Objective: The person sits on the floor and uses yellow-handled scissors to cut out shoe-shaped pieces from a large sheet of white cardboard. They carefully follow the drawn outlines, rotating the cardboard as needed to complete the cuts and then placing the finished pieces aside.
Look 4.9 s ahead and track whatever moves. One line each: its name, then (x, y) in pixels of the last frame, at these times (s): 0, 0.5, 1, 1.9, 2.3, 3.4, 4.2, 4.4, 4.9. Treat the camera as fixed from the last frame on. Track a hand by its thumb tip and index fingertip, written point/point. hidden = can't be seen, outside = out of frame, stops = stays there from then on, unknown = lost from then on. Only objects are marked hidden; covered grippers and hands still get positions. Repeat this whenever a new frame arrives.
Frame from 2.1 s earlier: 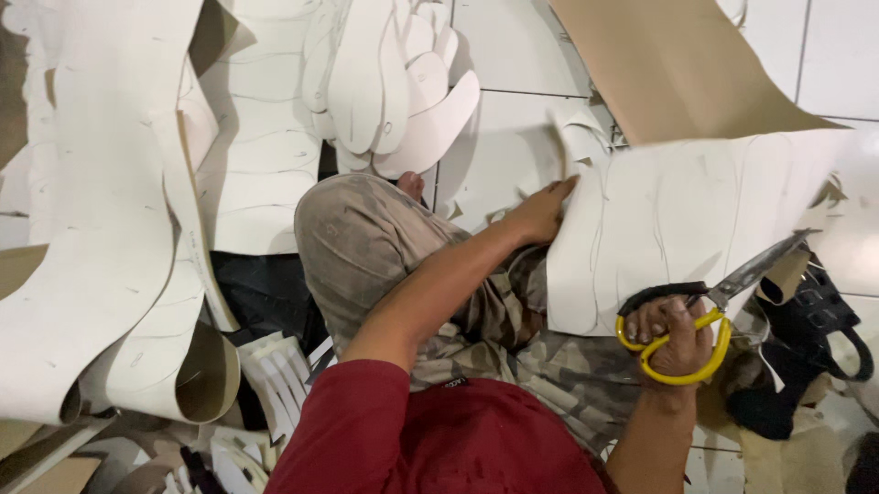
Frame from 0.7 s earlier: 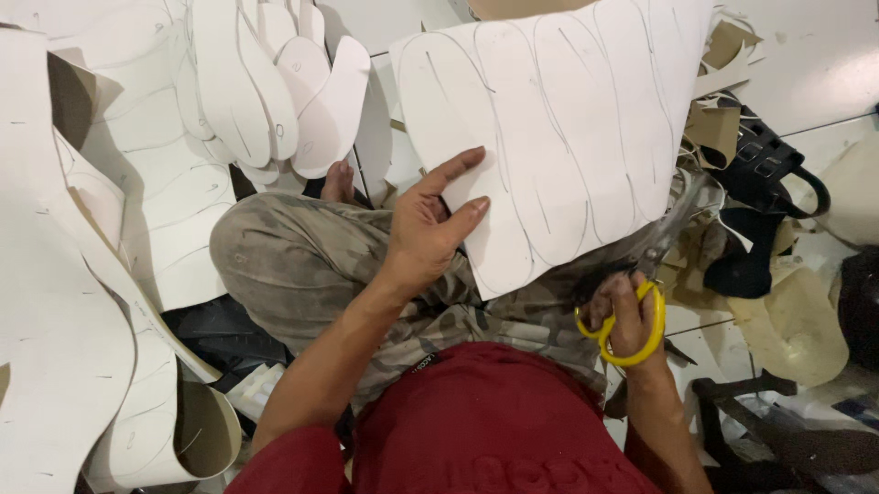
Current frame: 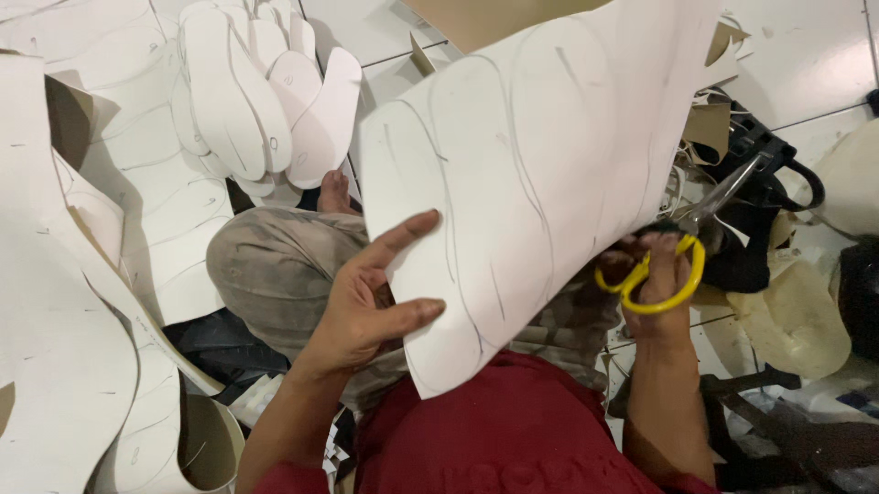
yellow-handled scissors: (680, 236) (728, 261) (568, 346) (558, 340) (557, 337) (553, 323) (562, 353) (561, 363) (553, 377)
large white cardboard sheet with drawn outlines: (549, 151) (552, 136) (569, 142) (590, 154) (591, 155) (597, 157) (604, 166) (605, 164) (613, 168)
left hand: (440, 293)/(417, 210) (450, 214)/(444, 174) (461, 215)/(452, 158) (510, 244)/(488, 169) (511, 245)/(490, 174) (512, 255)/(501, 190) (507, 245)/(501, 188) (492, 228)/(495, 194) (507, 249)/(496, 188)
right hand: (669, 234)/(643, 241) (689, 253)/(703, 251) (558, 364)/(550, 361) (546, 346)/(534, 346) (553, 342)/(542, 359) (542, 325)/(537, 344) (525, 334)/(520, 339) (521, 356)/(514, 349) (514, 333)/(505, 346)

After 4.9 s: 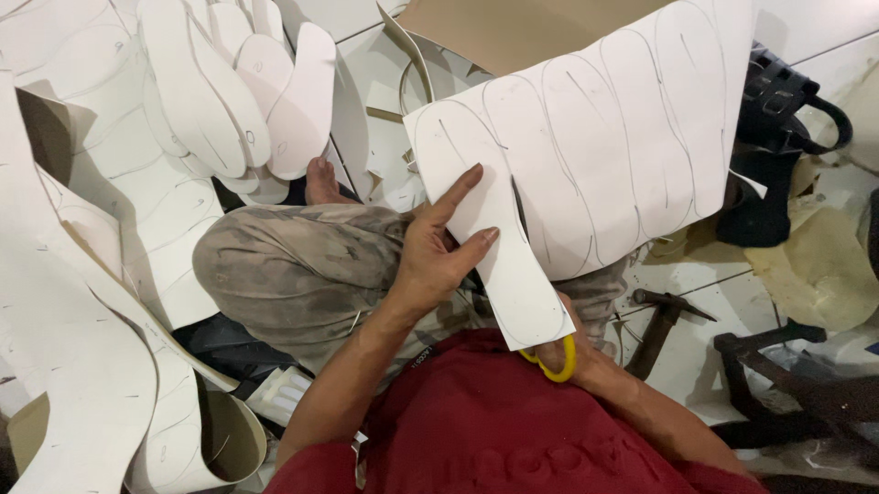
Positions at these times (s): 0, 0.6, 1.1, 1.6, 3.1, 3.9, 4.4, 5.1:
yellow-handled scissors: (555, 357) (548, 267) (543, 260) (505, 229) (488, 272) (537, 313) (528, 322) (481, 246)
large white cardboard sheet with drawn outlines: (597, 134) (599, 130) (593, 135) (588, 125) (553, 121) stops
white shoe-shaped cardboard piece: hidden hidden hidden (446, 235) (340, 178) (382, 199) (390, 202) (385, 207)
left hand: (493, 231)/(476, 167) (479, 221)/(465, 162) (470, 220)/(450, 157) (454, 239)/(436, 173) (389, 226)/(348, 165) (400, 222)/(370, 160) (403, 223)/(369, 162) (400, 222)/(389, 184)
right hand: (511, 315)/(505, 328) (553, 278)/(539, 303) (538, 259)/(525, 289) (491, 227)/(476, 254) (474, 291)/(466, 285) (491, 311)/(458, 237) (472, 259)/(467, 236) (474, 254)/(469, 270)

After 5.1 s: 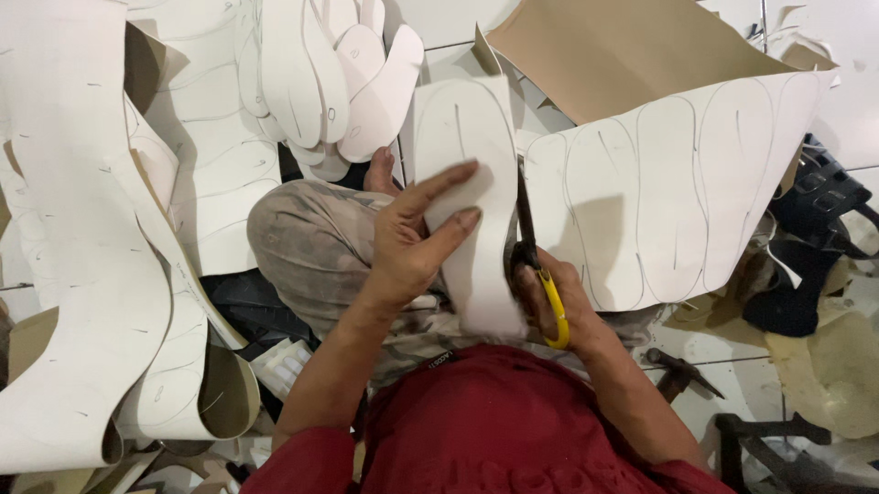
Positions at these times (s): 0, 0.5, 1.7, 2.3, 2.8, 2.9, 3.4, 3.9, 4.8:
yellow-handled scissors: (536, 263) (543, 255) (552, 254) (554, 254) (572, 264) (584, 254) (559, 230) (548, 238) (532, 247)
white shoe-shaped cardboard piece: (474, 203) (492, 203) (489, 233) (469, 243) (453, 249) (446, 236) (473, 182) (441, 152) (457, 165)
left hand: (483, 220)/(484, 183) (498, 222)/(487, 170) (504, 237)/(507, 190) (487, 245)/(498, 195) (475, 248)/(496, 212) (469, 225)/(476, 194) (507, 230)/(416, 150) (504, 200)/(483, 155) (524, 204)/(493, 165)
right hand: (528, 270)/(518, 284) (535, 268)/(510, 234) (538, 257)/(514, 251) (545, 273)/(543, 282) (559, 278)/(572, 284) (572, 267)/(580, 275) (535, 243)/(523, 259) (546, 260)/(521, 244) (507, 266)/(502, 227)

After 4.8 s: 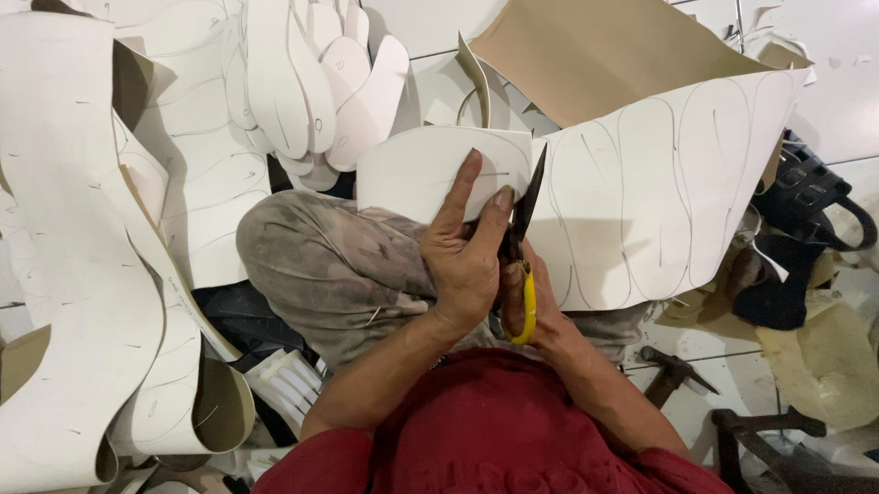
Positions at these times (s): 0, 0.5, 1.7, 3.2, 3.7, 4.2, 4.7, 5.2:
yellow-handled scissors: (519, 250) (526, 253) (536, 256) (527, 270) (524, 279) (523, 278) (528, 275) (519, 259)
white shoe-shaped cardboard piece: (439, 172) (437, 170) (416, 143) (433, 177) (428, 172) (426, 172) (452, 194) (460, 224)
left hand: (506, 207)/(475, 170) (498, 213)/(471, 177) (486, 209)/(459, 152) (471, 214)/(440, 146) (472, 218)/(442, 149) (459, 209)/(442, 150) (481, 224)/(460, 152) (456, 203)/(448, 156)
right hand: (495, 269)/(489, 231) (499, 267)/(498, 265) (528, 265)/(516, 282) (517, 289)/(492, 261) (517, 286)/(498, 291) (516, 287)/(511, 294) (514, 282)/(499, 283) (506, 281)/(493, 259)

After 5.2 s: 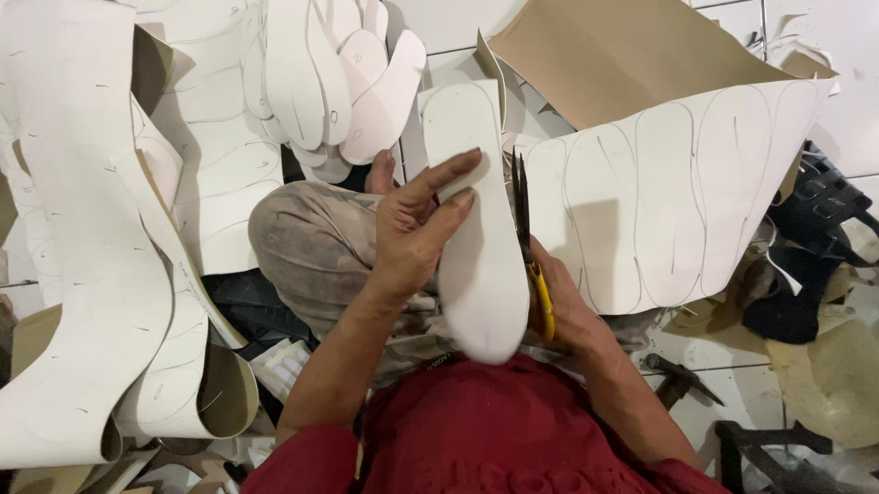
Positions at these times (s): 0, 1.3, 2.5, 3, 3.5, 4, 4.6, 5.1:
yellow-handled scissors: (532, 258) (537, 269) (553, 252) (560, 256) (578, 251) (560, 242) (546, 240) (550, 243)
white shoe-shaped cardboard piece: (477, 220) (489, 237) (480, 250) (464, 250) (449, 227) (439, 146) (457, 180) (441, 180)
left hand: (474, 198)/(468, 150) (497, 219)/(491, 168) (493, 225)/(485, 173) (479, 220)/(462, 171) (473, 202)/(446, 157) (429, 174)/(418, 149) (515, 209)/(493, 166) (512, 208)/(495, 169)
right hand: (518, 280)/(505, 258) (496, 292)/(496, 266) (543, 262)/(538, 273) (549, 269)/(556, 276) (563, 263)/(576, 270) (545, 250)/(535, 269) (534, 264)/(516, 222) (526, 258)/(507, 236)

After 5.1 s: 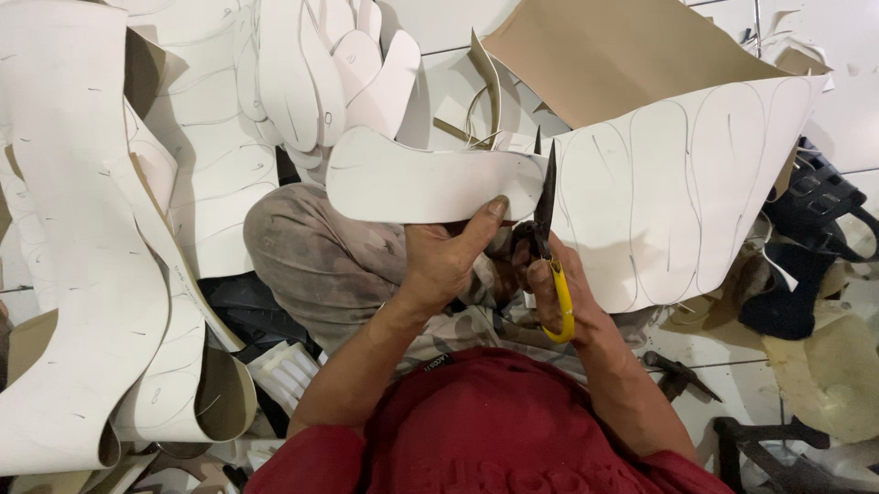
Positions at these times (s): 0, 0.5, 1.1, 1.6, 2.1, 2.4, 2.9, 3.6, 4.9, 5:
yellow-handled scissors: (545, 244) (544, 243) (545, 248) (549, 251) (557, 256) (564, 260) (581, 241) (611, 191) (622, 111) (626, 108)
white shoe-shaped cardboard piece: (435, 182) (428, 199) (413, 166) (417, 156) (417, 147) (417, 144) (432, 141) (378, 99) (281, 42) (281, 39)
left hand: (507, 209)/(489, 171) (523, 213)/(503, 176) (499, 212)/(483, 171) (479, 204)/(469, 169) (471, 206)/(460, 165) (469, 211)/(462, 170) (486, 235)/(492, 175) (371, 139)/(349, 98) (321, 82)/(273, 36) (321, 81)/(272, 34)
right hand: (522, 260)/(502, 238) (520, 252)/(506, 215) (534, 257)/(522, 268) (537, 261)/(532, 270) (549, 271)/(552, 279) (555, 271)/(561, 279) (571, 250)/(563, 267) (583, 201)/(588, 213) (595, 121)/(607, 136) (600, 118)/(612, 136)

